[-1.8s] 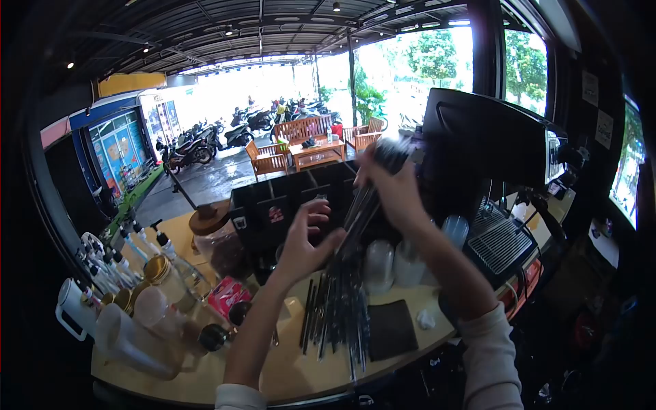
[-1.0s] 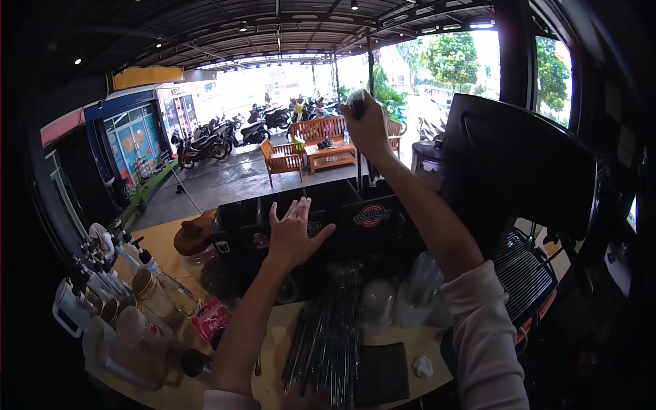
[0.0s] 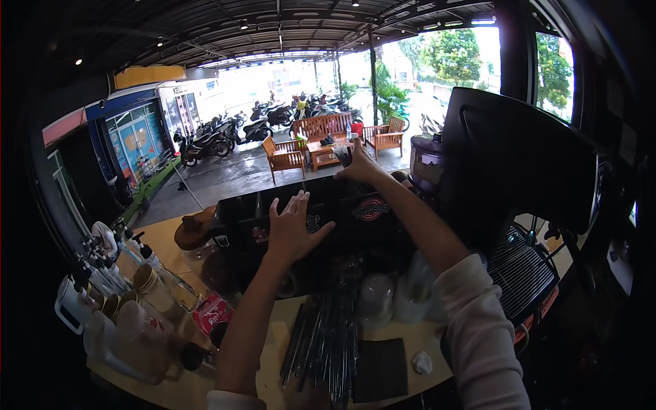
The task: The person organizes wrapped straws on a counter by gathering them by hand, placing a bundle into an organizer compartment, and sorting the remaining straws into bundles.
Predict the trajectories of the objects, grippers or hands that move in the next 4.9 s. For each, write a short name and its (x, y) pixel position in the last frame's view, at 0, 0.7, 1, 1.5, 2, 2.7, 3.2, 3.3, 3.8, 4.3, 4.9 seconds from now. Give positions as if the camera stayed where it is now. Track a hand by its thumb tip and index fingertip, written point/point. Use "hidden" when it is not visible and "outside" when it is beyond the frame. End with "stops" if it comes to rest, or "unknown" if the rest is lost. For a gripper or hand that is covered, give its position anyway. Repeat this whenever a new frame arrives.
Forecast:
small bundle of wrapped black straws: (345, 159) (350, 171) stops
large bunch of wrapped black straws: (324, 338) (324, 338) (324, 338) (321, 329) (322, 321) (324, 324) (330, 327) (328, 330) (313, 344) (323, 331) (324, 335)
left hand: (331, 225)/(304, 193) (336, 258)/(313, 217) (315, 346)/(297, 315) (328, 375)/(321, 357) (319, 351)/(310, 330) (312, 350)/(288, 323) (315, 339)/(300, 319) (312, 338)/(297, 317) (295, 385)/(285, 388) (301, 336)/(292, 321) (319, 349)/(316, 329)
right hand: (334, 176)/(357, 136) (346, 206)/(353, 158) (339, 334)/(348, 317) (340, 346)/(348, 335) (329, 349)/(350, 329) (333, 341)/(353, 320) (330, 339)/(355, 322) (329, 342)/(356, 321) (319, 349)/(345, 327) (328, 346)/(355, 318) (333, 331)/(347, 315)

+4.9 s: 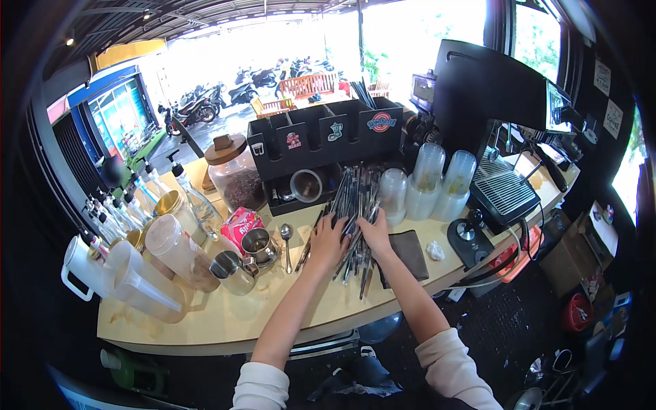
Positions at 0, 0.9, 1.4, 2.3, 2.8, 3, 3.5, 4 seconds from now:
bundle of wrapped black straws: (348, 220) (327, 190) (301, 236) (306, 262) (289, 248) (298, 253) (308, 268) (308, 269)
large bunch of wrapped black straws: (354, 217) (328, 238) stops
left hand: (348, 237)/(345, 217) (276, 223)/(277, 208) (321, 250)/(312, 239) (326, 265)/(323, 270) (299, 255)/(311, 257) (310, 270)/(321, 269) (320, 296)/(329, 302) (319, 295)/(327, 294)
right hand: (359, 219)/(369, 205) (303, 222)/(312, 223) (298, 275)/(297, 258) (286, 260)/(272, 232) (311, 305)/(312, 301) (315, 303)/(311, 298) (319, 292)/(321, 278) (319, 280)/(319, 274)

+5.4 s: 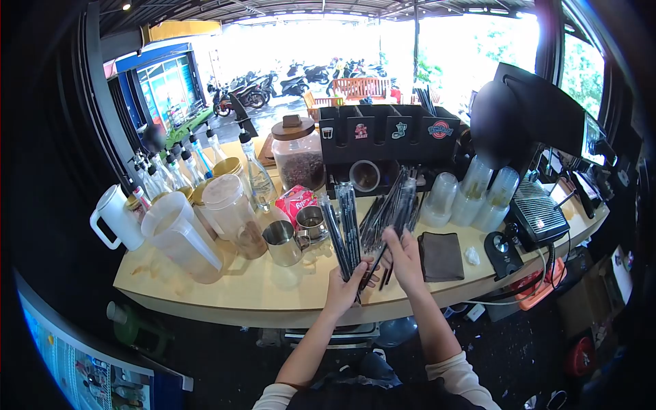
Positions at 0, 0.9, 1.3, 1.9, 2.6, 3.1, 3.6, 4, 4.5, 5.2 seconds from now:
bundle of wrapped black straws: (367, 236) (379, 233) (379, 233) (391, 227) (338, 238) (377, 221) (378, 219) (381, 220) (384, 219) (370, 220)
left hand: (363, 263)/(369, 260) (372, 263)/(378, 259) (374, 258)/(382, 256) (374, 252)/(382, 249) (335, 213)/(349, 210) (369, 242)/(379, 253) (367, 245)/(378, 252) (371, 247)/(382, 252) (369, 250)/(382, 252) (346, 224)/(359, 227)
right hand: (382, 235)/(380, 242) (377, 233)/(385, 238) (382, 230)/(389, 239) (402, 220)/(402, 214) (375, 275)/(360, 259) (374, 227)/(380, 233) (377, 220)/(376, 213) (379, 216)/(378, 220) (379, 215)/(379, 211) (370, 249)/(368, 239)

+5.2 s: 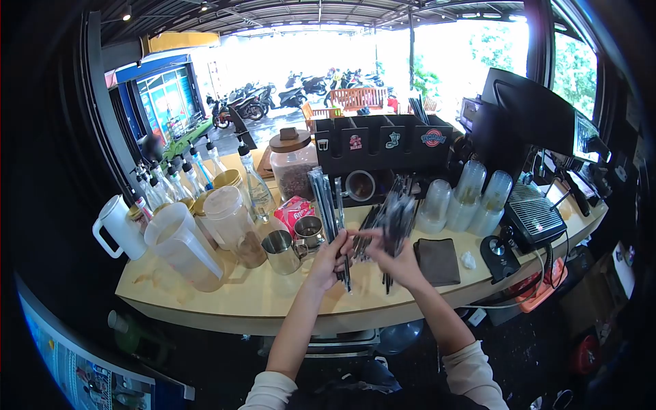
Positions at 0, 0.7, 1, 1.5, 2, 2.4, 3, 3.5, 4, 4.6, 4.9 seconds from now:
bundle of wrapped black straws: (364, 228) (379, 229) (384, 230) (393, 226) (406, 225) (411, 221) (377, 221) (375, 229) (371, 226) (362, 225) (364, 192)
left hand: (341, 232)/(354, 235) (356, 247)/(370, 256) (366, 249)/(381, 257) (375, 251)/(391, 260) (374, 248)/(390, 254) (360, 245)/(374, 230) (359, 199)/(369, 193) (366, 230)/(370, 218) (374, 243)/(358, 216) (382, 226)/(378, 232) (382, 195)/(379, 206)
right hand: (364, 255)/(362, 246) (376, 225)/(380, 223) (377, 229)/(382, 228) (386, 220)/(390, 219) (397, 212)/(398, 223) (395, 234)/(398, 231) (364, 244)/(371, 240) (363, 237)/(364, 231) (354, 232)/(351, 234) (355, 254)/(361, 235) (395, 213)/(410, 181)

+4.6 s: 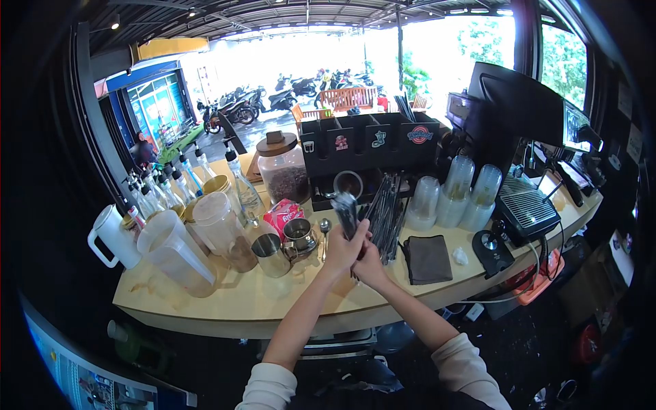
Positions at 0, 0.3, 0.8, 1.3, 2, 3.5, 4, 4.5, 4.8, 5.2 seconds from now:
bundle of wrapped black straws: (350, 225) (349, 192) (413, 157) (439, 70) (401, 102) (409, 107) stops
left hand: (369, 226)/(366, 232) (367, 195)/(365, 206) (425, 172)/(416, 148) (392, 92)/(380, 90) (385, 81)/(399, 90) (387, 221)/(384, 209) (373, 225)/(359, 213) (393, 232)/(376, 215) (393, 233)/(378, 213) (385, 235)/(371, 217)
right hand: (344, 255)/(349, 235) (379, 212)/(392, 179) (396, 156)/(397, 154) (431, 47)/(432, 53) (401, 109)/(421, 90) (391, 222)/(403, 215) (378, 228)/(398, 206) (391, 226)/(393, 217) (392, 221)/(399, 214) (388, 222)/(391, 221)

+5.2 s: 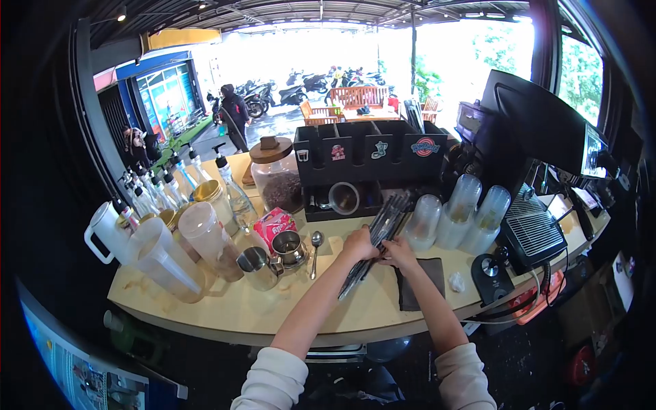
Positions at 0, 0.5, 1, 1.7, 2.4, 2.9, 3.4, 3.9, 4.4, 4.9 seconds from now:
large bunch of wrapped black straws: (376, 239) (381, 233) (384, 228) (356, 186) (349, 221) (346, 223) (337, 217) (325, 236) (326, 235) (357, 233)
left hand: (378, 256)/(365, 234) (377, 255)/(368, 241) (383, 254)/(371, 243) (376, 214)/(366, 204) (374, 245)/(363, 233) (369, 240)/(360, 234) (360, 232)/(349, 231) (346, 248)/(342, 244) (347, 249)/(343, 245) (366, 246)/(365, 244)
right hand: (383, 240)/(387, 239) (386, 245)/(387, 243) (391, 239)/(389, 240) (379, 235)/(378, 234) (366, 261)/(368, 237) (359, 262)/(363, 244) (375, 231)/(370, 228) (369, 258)/(380, 255) (386, 258)/(392, 270) (362, 234)/(361, 231)

